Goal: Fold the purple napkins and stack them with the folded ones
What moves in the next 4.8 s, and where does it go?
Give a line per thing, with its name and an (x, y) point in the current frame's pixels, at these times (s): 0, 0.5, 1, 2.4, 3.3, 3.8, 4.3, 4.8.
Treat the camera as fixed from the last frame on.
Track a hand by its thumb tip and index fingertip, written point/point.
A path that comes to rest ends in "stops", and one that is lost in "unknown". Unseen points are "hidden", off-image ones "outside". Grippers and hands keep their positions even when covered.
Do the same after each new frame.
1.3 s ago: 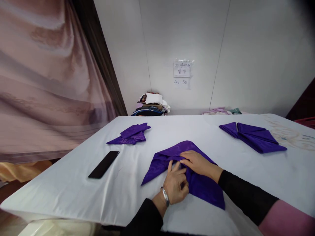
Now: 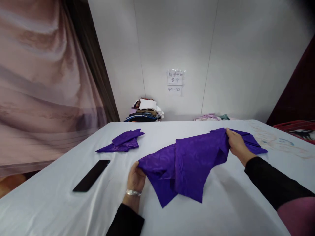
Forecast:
purple patterned napkin: (185, 164) (185, 164) (185, 163) (185, 155) (178, 164) (182, 171) (185, 174) (180, 176)

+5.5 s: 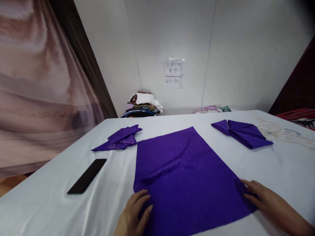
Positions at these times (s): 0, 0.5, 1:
purple patterned napkin: (180, 174) (181, 172) (183, 163)
left hand: (149, 208)/(151, 196) (142, 161)/(137, 157) (149, 141)/(149, 142)
right hand: (243, 193)/(238, 183) (247, 179)/(239, 170) (242, 173)/(234, 167)

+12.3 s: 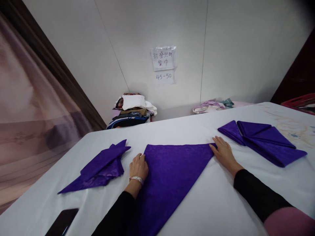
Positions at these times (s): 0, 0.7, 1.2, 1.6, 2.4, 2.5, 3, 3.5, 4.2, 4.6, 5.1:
purple patterned napkin: (167, 176) (169, 171) (168, 172) (165, 178) (163, 185) (162, 186) (161, 188) (162, 191) (170, 177) (182, 167) (184, 162)
left hand: (145, 162)/(146, 156) (167, 175)/(163, 163) (167, 174)/(163, 163) (160, 217)/(156, 194) outside outside outside outside (173, 190)/(176, 178) (182, 196)/(180, 179) (190, 201)/(185, 179)
right hand: (211, 145)/(211, 139) (194, 166)/(190, 154) (204, 151)/(204, 142) (208, 152)/(205, 145) (210, 153)/(205, 148) (210, 153)/(205, 148) (209, 150)/(207, 142) (195, 185)/(189, 172) (176, 188)/(174, 189) (202, 158)/(205, 159) (210, 153)/(210, 151)

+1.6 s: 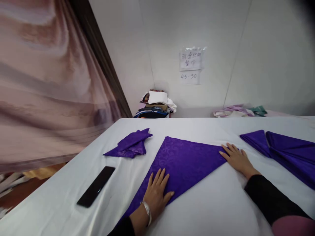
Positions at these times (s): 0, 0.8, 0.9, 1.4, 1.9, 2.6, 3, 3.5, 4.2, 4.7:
purple patterned napkin: (178, 165) (176, 170) (175, 170) (174, 171) (177, 172) (187, 160) (196, 157) (199, 155) stops
left hand: (172, 191)/(170, 173) (130, 232)/(128, 210) (126, 232)/(127, 212) (119, 232)/(126, 219) (120, 227)/(125, 217) (188, 169)/(192, 161) (193, 180)/(194, 166) (199, 187)/(197, 169) (193, 179)/(196, 168) (193, 180)/(198, 170)
right hand: (223, 153)/(222, 147) (226, 156)/(221, 150) (226, 156)/(221, 150) (225, 152)/(224, 144) (206, 176)/(202, 165) (191, 168)/(188, 170) (217, 153)/(220, 156) (227, 153)/(227, 152) (233, 149)/(233, 150) (233, 145)/(232, 143)

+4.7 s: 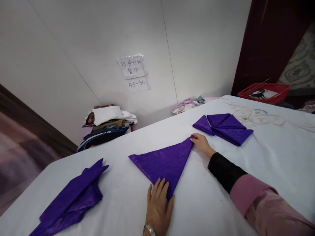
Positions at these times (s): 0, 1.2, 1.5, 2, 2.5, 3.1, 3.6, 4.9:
purple patterned napkin: (165, 164) (165, 164) (165, 165) (166, 164) (166, 165) (170, 206) (173, 205) (167, 198)
right hand: (191, 139)/(190, 137) (194, 138)/(192, 136) (194, 138)/(192, 137) (194, 139)/(194, 141) (199, 144)/(198, 146) (225, 196)/(227, 202) (224, 197)/(222, 196) (139, 154)/(140, 152)

